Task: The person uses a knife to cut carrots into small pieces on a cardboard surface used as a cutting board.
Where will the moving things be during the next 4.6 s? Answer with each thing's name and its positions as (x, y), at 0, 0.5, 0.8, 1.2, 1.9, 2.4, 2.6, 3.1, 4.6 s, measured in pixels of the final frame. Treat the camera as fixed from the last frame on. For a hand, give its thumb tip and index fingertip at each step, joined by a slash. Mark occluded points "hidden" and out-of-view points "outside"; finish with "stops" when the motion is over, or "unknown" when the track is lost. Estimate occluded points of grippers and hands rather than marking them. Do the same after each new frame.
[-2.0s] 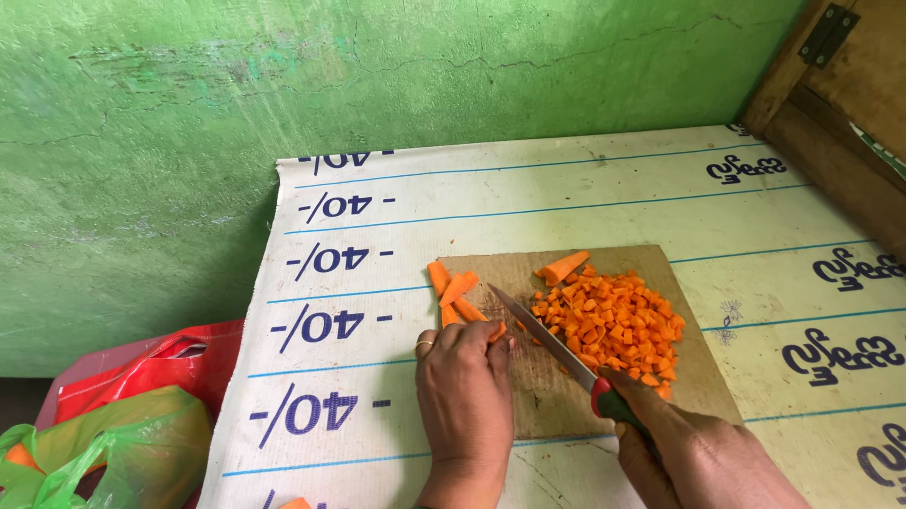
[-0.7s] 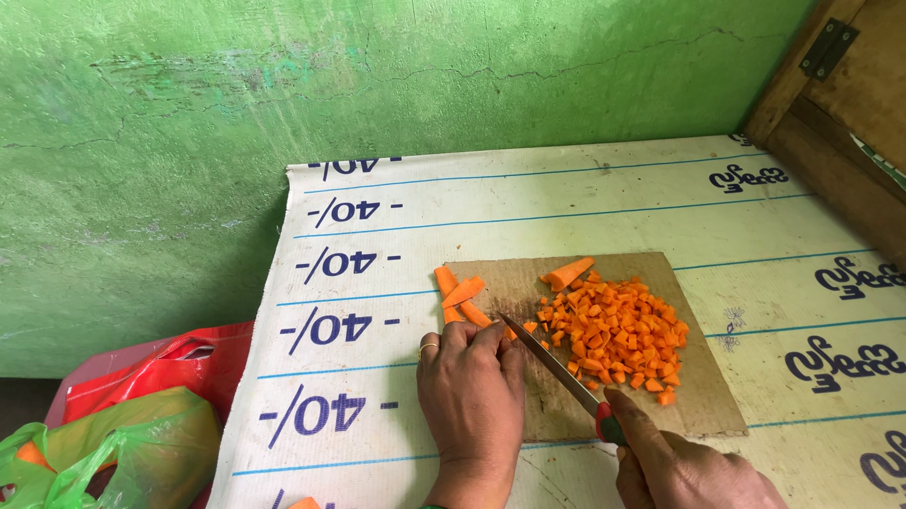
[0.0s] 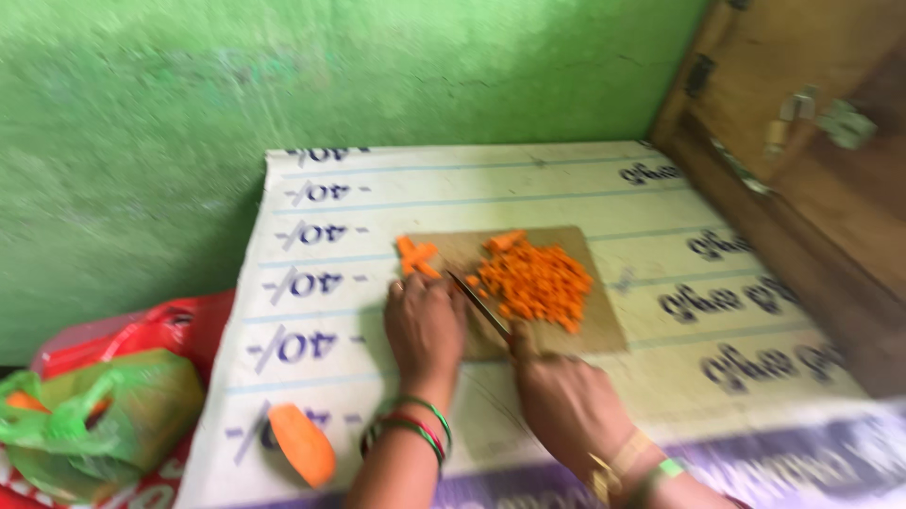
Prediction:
knife with red and green handle: (491, 318) (482, 322) (494, 343) (529, 347) (522, 351) (514, 362) (514, 355) (531, 355) (543, 315)
thin carrot strip: (457, 285) (445, 282) (448, 293) (466, 304) (472, 303) (475, 305) (475, 304) (473, 306) hidden
left hand: (457, 293)/(445, 295) (445, 301)/(441, 280) (449, 306)/(441, 289) (471, 316)/(456, 297) (466, 310)/(461, 304) (465, 311)/(461, 303) (464, 311)/(460, 305) (470, 312)/(463, 308) (444, 299)/(448, 280)
right hand: (539, 370)/(527, 317) (524, 376)/(513, 317) (545, 404)/(531, 339) (566, 410)/(565, 367) (560, 411)/(550, 352) (569, 441)/(543, 358) (570, 435)/(550, 355) (568, 397)/(555, 353) (577, 364)/(568, 339)

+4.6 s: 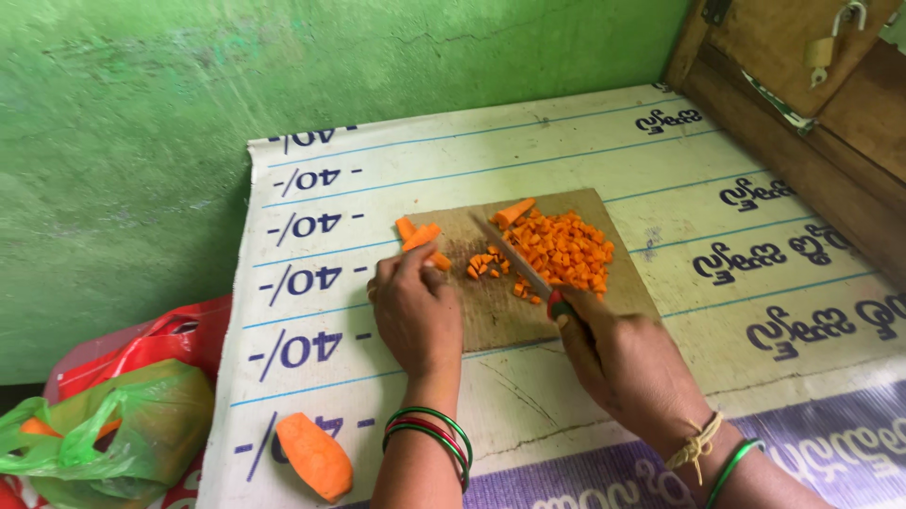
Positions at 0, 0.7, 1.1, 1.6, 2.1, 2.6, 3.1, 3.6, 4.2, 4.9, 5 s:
knife with red and green handle: (529, 276) (522, 273) (521, 270) (515, 266) (563, 181) (580, 179) (562, 219) (545, 259) (539, 273) (564, 215) (559, 225)
carrot stick: (437, 259) (437, 259) (437, 259) (453, 252) (468, 265) (484, 278) (560, 265) (550, 280) (556, 288) (531, 254) (536, 259)
left hand: (426, 266)/(430, 246) (463, 271)/(423, 249) (473, 272)/(433, 275) (460, 271)/(440, 264) (479, 270)/(464, 269) (480, 282)/(473, 272) (555, 271)/(558, 260) (542, 273)/(552, 285) (531, 301)/(544, 289) (525, 257)/(536, 245) (526, 259)/(538, 252)
right hand: (566, 324)/(556, 299) (556, 321)/(559, 304) (557, 319)/(561, 309) (557, 320)/(558, 305) (590, 213)/(585, 235) (603, 204)/(600, 214) (570, 246)/(598, 246) (541, 303)/(582, 265) (542, 292)/(580, 279) (564, 242)/(602, 248) (548, 266)/(597, 250)

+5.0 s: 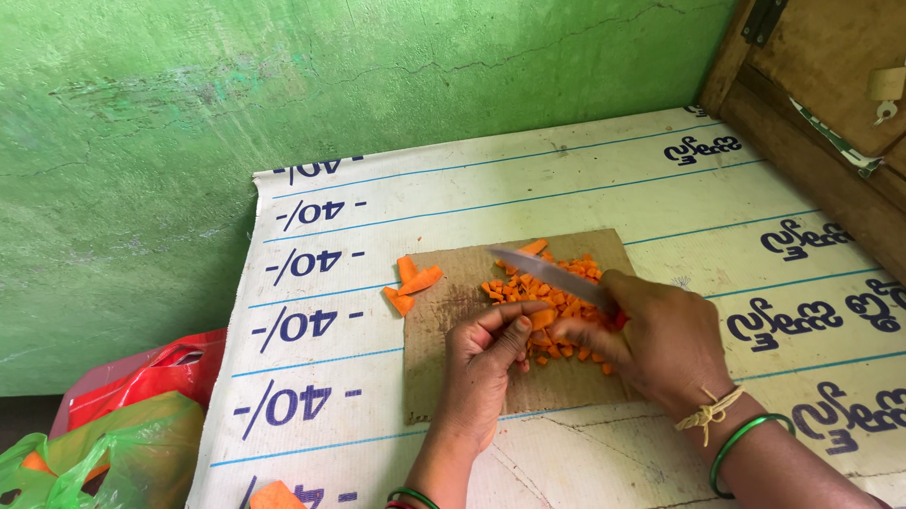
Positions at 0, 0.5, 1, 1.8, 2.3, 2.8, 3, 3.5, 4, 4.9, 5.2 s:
knife with red and green handle: (566, 281) (548, 316) (549, 305) (539, 320) (536, 320) (556, 414) outside (605, 391) (585, 286) (540, 326) (534, 343)
carrot stick: (539, 320) (552, 336) (530, 323) (548, 340) (535, 325) (524, 311) (522, 308) (520, 312) (540, 323) (550, 346) (556, 352)
left hand: (528, 320)/(543, 309) (540, 329)/(552, 344) (520, 316)/(533, 322) (537, 329)/(546, 333) (526, 325)/(532, 316) (521, 317)/(520, 300) (517, 317)/(518, 301) (513, 318)/(517, 304) (533, 327)/(536, 313) (541, 345)/(544, 334) (536, 357)/(545, 345)
right hand: (552, 329)/(610, 310) (536, 359)/(592, 334) (545, 350)/(596, 329) (537, 366)/(590, 335) (540, 347)/(582, 335) (573, 460)/(556, 424) outside outside/(635, 503) (584, 330)/(611, 325) (538, 373)/(586, 347) (538, 377)/(578, 353)

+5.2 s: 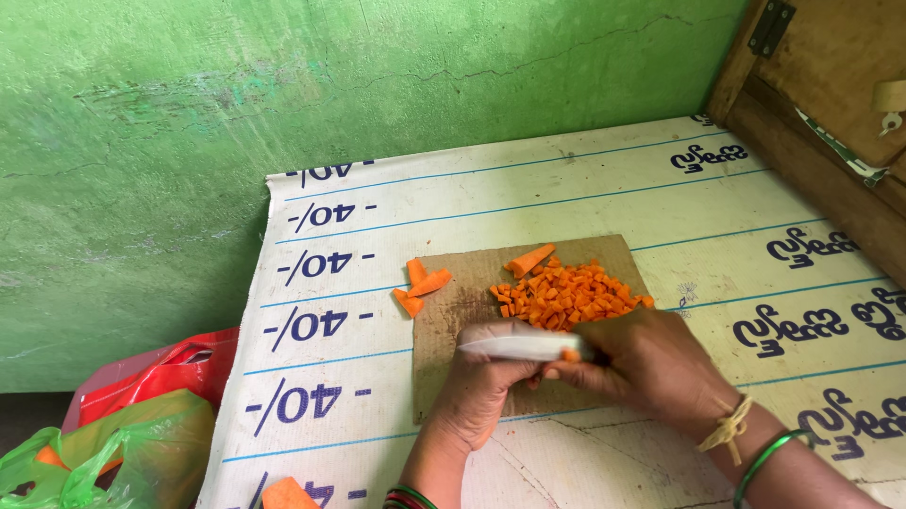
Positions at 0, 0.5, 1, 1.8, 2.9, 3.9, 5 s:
knife with red and green handle: (542, 346) (590, 276) (549, 322) (541, 342) (543, 326) (541, 340) (539, 361)
carrot stick: (565, 355) (537, 326) (557, 346) (561, 362) (553, 346) (555, 357) (563, 372)
left hand: (545, 360)/(553, 348) (528, 326)/(532, 317) (549, 342)/(553, 337) (547, 360)/(550, 345) (541, 342)/(549, 337) (538, 358)/(542, 348) (546, 372)/(549, 367)
right hand: (546, 380)/(586, 357) (586, 326)/(636, 321) (543, 383)/(598, 338) (541, 385)/(582, 357) (545, 377)/(586, 335) (550, 380)/(583, 351) (557, 396)/(580, 364)

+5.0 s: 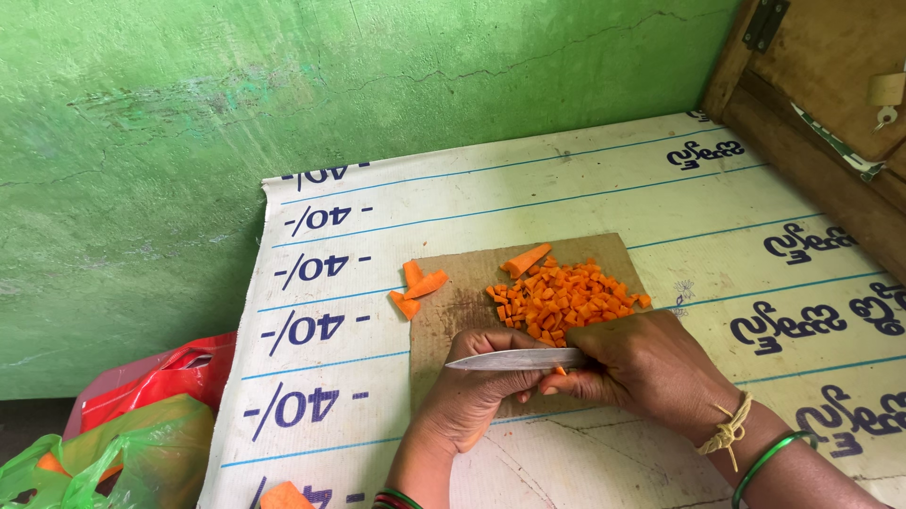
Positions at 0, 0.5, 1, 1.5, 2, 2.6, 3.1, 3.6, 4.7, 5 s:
knife with red and green handle: (534, 359) (532, 360) (534, 359) (531, 364) (531, 360) (532, 342) (539, 351) (532, 361) (584, 258) (594, 258)
carrot stick: (558, 369) (557, 370) (558, 372) (559, 371) (556, 368) (554, 350) (559, 365) (559, 371) hidden hidden
left hand: (541, 370)/(545, 365) (540, 371)/(542, 370) (539, 369)/(538, 372) (544, 371)/(544, 372) (540, 365)/(542, 364) (534, 353)/(537, 341) (539, 363)/(543, 352) (540, 368)/(545, 364) (483, 305)/(481, 305) (362, 323)/(349, 308)
right hand: (552, 394)/(575, 362) (550, 397)/(574, 361) (541, 405)/(583, 365) (548, 401)/(562, 365) (544, 395)/(562, 362) (545, 374)/(566, 352) (539, 395)/(586, 361) (540, 400)/(582, 366) (611, 282)/(640, 305) (603, 295)/(639, 302)

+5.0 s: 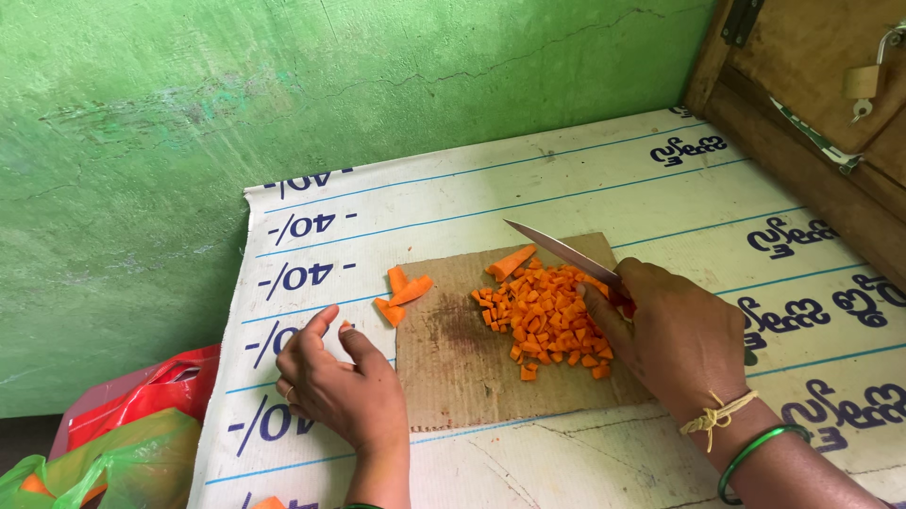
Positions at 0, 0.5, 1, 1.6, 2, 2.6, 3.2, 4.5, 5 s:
knife with red and green handle: (578, 259) (576, 264) (565, 260) (581, 254) (548, 306) (530, 327) (529, 312) (539, 339) (526, 344)
short tapered carrot piece: (389, 311) (401, 320) (394, 320) (432, 300) (529, 332) (528, 332) (527, 332) (549, 353) (554, 351)
left hand: (348, 332)/(334, 317) (417, 330)/(389, 314) (410, 329)/(387, 316) (419, 324)/(425, 294) (510, 316)/(537, 330) (528, 337)/(543, 330) (527, 341)/(527, 311) (544, 354)/(555, 345) (533, 357)/(547, 336)
right hand: (588, 296)/(624, 302) (577, 294)/(618, 309) (595, 277)/(617, 303) (568, 300)/(619, 302) (535, 368)/(587, 321) (537, 359)/(578, 344) (540, 348)/(572, 340) (537, 381)/(584, 343) (540, 369)/(573, 347)

